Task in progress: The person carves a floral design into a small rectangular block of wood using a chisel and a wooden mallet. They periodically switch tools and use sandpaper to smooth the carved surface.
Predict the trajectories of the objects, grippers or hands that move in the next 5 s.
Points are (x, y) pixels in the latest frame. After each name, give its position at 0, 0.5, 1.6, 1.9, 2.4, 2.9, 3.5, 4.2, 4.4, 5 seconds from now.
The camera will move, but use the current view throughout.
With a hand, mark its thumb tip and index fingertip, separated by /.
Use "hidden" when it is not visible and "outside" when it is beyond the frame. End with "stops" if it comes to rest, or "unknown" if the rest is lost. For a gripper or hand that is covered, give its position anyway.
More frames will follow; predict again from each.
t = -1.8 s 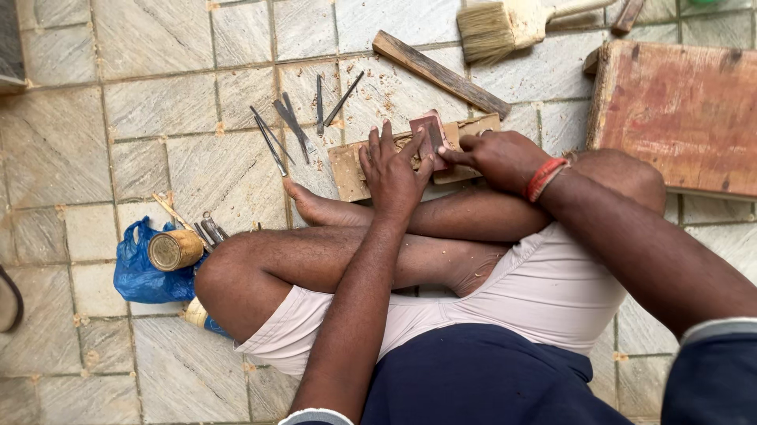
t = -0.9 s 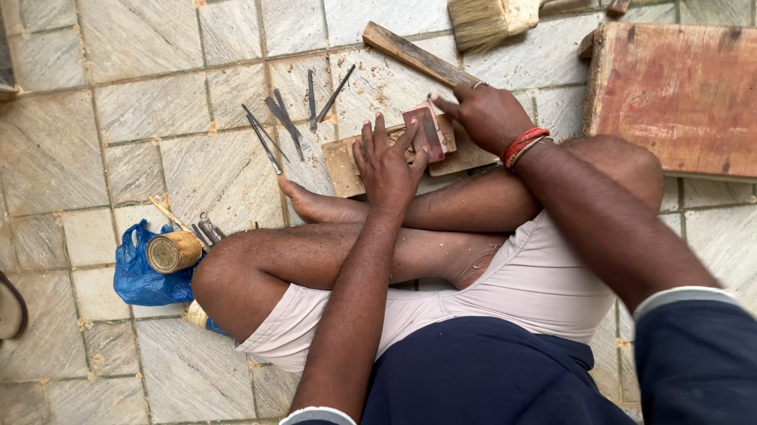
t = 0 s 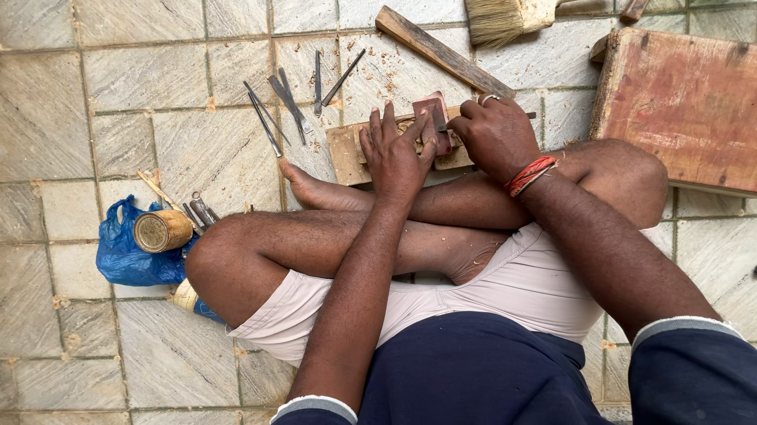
reddish sandpaper block: (433, 123) (434, 121) (437, 126) (434, 125) (437, 126) (434, 121) (438, 128) (466, 120) stops
flat dark steel chisel: (479, 122) (452, 115) (449, 125) (446, 116) (453, 142) (444, 108) (463, 94) (451, 138) stops
left hand: (433, 145)/(424, 117) (435, 143)/(425, 115) (433, 144)/(425, 116) (431, 137)/(424, 114) (431, 144)/(423, 112) (432, 140)/(421, 114) (431, 143)/(423, 115) (419, 138)/(414, 114) stops
right hand: (465, 128)/(458, 128) (463, 121)/(462, 124) (461, 135)/(462, 137) (459, 131)/(458, 132) (459, 130)/(457, 133) (457, 124)/(461, 128) (458, 105)/(459, 93) (453, 148)/(446, 135) stops

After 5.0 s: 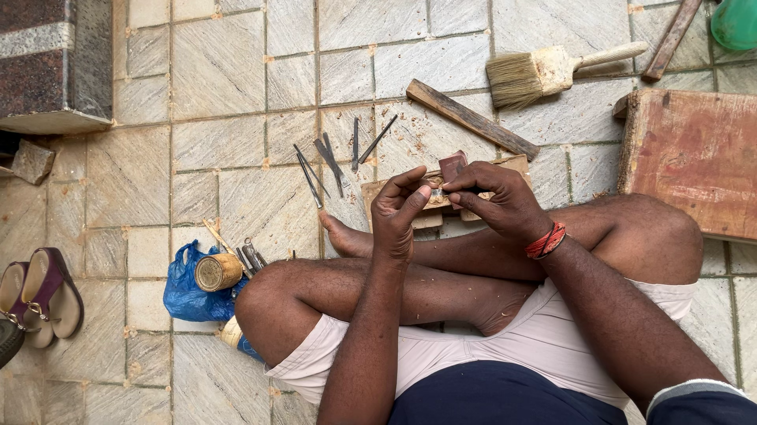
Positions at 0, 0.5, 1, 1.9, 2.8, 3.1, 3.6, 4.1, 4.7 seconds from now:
reddish sandpaper block: (454, 171) (454, 171) (454, 171) (436, 196) (531, 121) stops
flat wooden mallet stick: (473, 119) (473, 119) (473, 119) (473, 119) (452, 119) (457, 115) (505, 111) (503, 123) (501, 129)
flat dark steel chisel: (450, 191) (449, 191) (443, 187) (356, 176) (397, 185) (396, 186) (398, 181) (417, 184) (414, 171)
left hand: (426, 191)/(422, 172) (421, 188)/(419, 173) (433, 203)/(428, 179) (381, 197)/(378, 187) (417, 192)/(417, 190) (416, 191)/(417, 186) (422, 187)/(420, 182) (433, 192)/(433, 187) (433, 186)/(427, 178)
right hand: (452, 201)/(445, 188) (453, 201)/(446, 189) (459, 196)/(449, 188) (456, 198)/(466, 185) (483, 151)/(492, 134) (491, 144)/(505, 132) (486, 114)/(499, 123) (495, 125)/(499, 120) (495, 135)/(497, 127)

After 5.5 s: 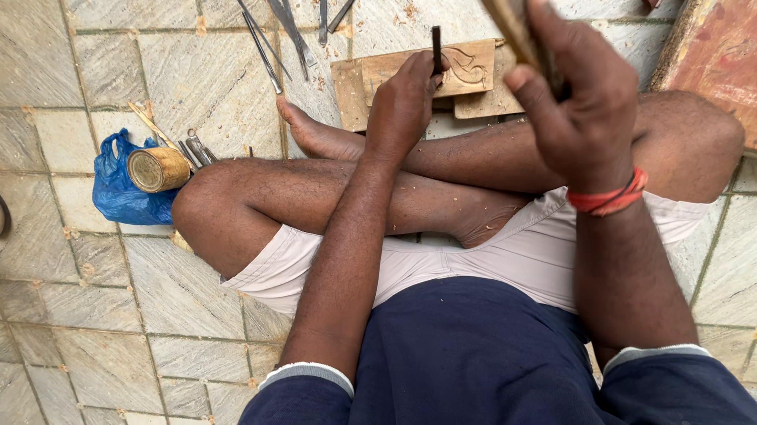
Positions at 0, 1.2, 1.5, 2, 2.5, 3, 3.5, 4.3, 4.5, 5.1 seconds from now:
flat wooden mallet stick: (509, 21) (571, 17) (577, 22) (559, 25) (425, 29) (464, 12) (561, 6) outside outside outside
flat dark steel chisel: (436, 52) (447, 63) (408, 61) (408, 57) (434, 67) (432, 63) (417, 54) (327, 15) outside (352, 6)
left hand: (439, 79)/(441, 63) (455, 74)/(451, 66) (427, 61)/(419, 56) (424, 67)/(409, 56) (434, 72)/(416, 62) (439, 77)/(425, 62) (433, 67)/(422, 54) (346, 27)/(338, 13) (356, 16)/(354, 9) (284, 57)/(272, 63)
right hand: (501, 69)/(523, 14) (569, 63)/(593, 20) (572, 61)/(596, 18) (557, 67)/(579, 22) (489, 88)/(492, 35) (504, 79)/(508, 22) (570, 45)/(582, 1) (592, 20)/outside (593, 16)/outside (588, 27)/outside

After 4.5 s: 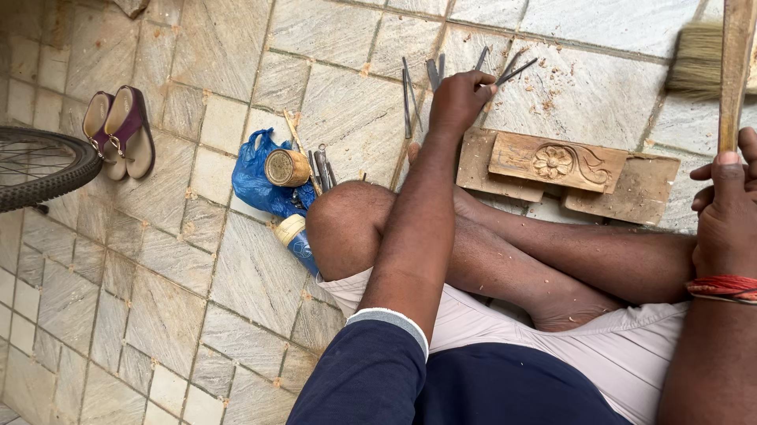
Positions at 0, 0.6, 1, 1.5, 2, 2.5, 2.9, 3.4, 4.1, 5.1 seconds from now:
flat wooden mallet stick: (736, 65) (737, 78) (734, 97) (749, 117) (655, 113) (495, 145) (492, 123) (516, 110) outside outside
thin narrow steel chisel: (413, 94) (405, 92) (453, 111) (536, 143) (524, 164) (528, 162) (518, 152) (525, 145) hidden (572, 104)
left hand: (489, 89)/(488, 83) (410, 102)/(398, 103) (464, 66)/(455, 72) (549, 148)/(538, 139) (535, 164)/(537, 161) (534, 164)/(528, 161) (537, 159)/(532, 157) (545, 154)/(537, 149) (526, 91)/(534, 105) (471, 88)/(462, 84)
right hand: (729, 159)/(744, 138) (721, 167)/(741, 144) (721, 169)/(740, 146) (737, 166)/(756, 139) (652, 183)/(694, 138) (564, 189)/(549, 151) (558, 173)/(557, 140) (584, 154)/(586, 124) outside outside

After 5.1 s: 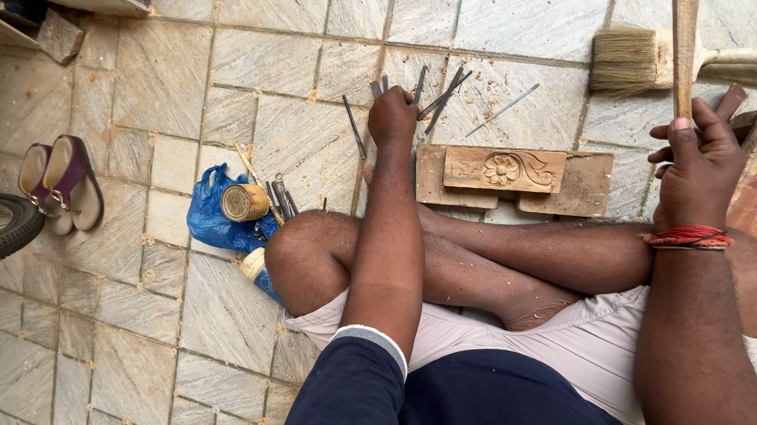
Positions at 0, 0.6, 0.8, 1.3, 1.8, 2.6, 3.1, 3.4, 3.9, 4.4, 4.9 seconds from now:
flat wooden mallet stick: (684, 50) (680, 84) (679, 93) (596, 111) (583, 115) (513, 105) (657, 126) (515, 113) (563, 127) (520, 121) (627, 114)
dark steel gouge chisel: (418, 92) (483, 105) (508, 152) (494, 161) (500, 161) (510, 170) (512, 157) (516, 165) (514, 162) (516, 165) (508, 165)
left hand: (418, 106)/(410, 103) (476, 114)/(464, 97) (504, 162)/(500, 139) (494, 167)/(491, 151) (500, 168)/(498, 155) (502, 176)/(498, 160) (501, 169)/(502, 156) (504, 171)/(503, 157) (502, 171)/(504, 155) (505, 172)/(503, 158) (500, 165)/(496, 156)
right hand: (676, 120)/(687, 101) (673, 124)/(682, 101) (675, 125)/(685, 103) (615, 173)/(621, 141) (605, 178)/(619, 141) (553, 191)/(562, 138) (629, 171)/(664, 122) (561, 196)/(566, 149) (567, 175)/(582, 182) (561, 197)/(565, 150) (620, 174)/(654, 125)

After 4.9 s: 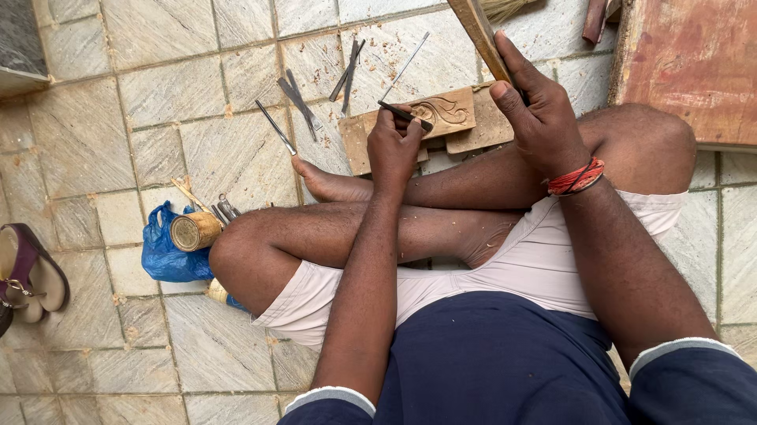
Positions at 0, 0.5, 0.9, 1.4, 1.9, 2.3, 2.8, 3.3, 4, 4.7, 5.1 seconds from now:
flat wooden mallet stick: (479, 33) (386, 91) (379, 77) (403, 86) (526, 17) (551, 2) outside (526, 0) (529, 9) (514, 24) (345, 54)
thin narrow steel chisel: (405, 67) (405, 67) (405, 67) (405, 67) (405, 67) (405, 67) (405, 67) (411, 67) (374, 48) (386, 119) (401, 116)
dark steel gouge chisel: (405, 116) (414, 125) (406, 120) (418, 118) (346, 93) (304, 87) (304, 79) stops
left hand: (414, 121)/(407, 113) (423, 127)/(408, 115) (417, 127)/(408, 123) (422, 124)/(410, 115) (362, 105)/(352, 95) (306, 105)/(304, 102) (315, 85)/(309, 77) (401, 86)/(395, 84) (391, 71)/(373, 60) (408, 122)/(397, 126) (411, 123)/(400, 116)
right hand: (494, 90)/(505, 35) (447, 142)/(424, 99) (452, 132)/(431, 89) (464, 133)/(442, 93) (524, 53)/(544, 11) (547, 35)/(552, 13) (533, 37)/(530, 20) (526, 46)/(532, 29) (528, 39)/(532, 17) (515, 52)/(520, 18) (418, 105)/(408, 69)

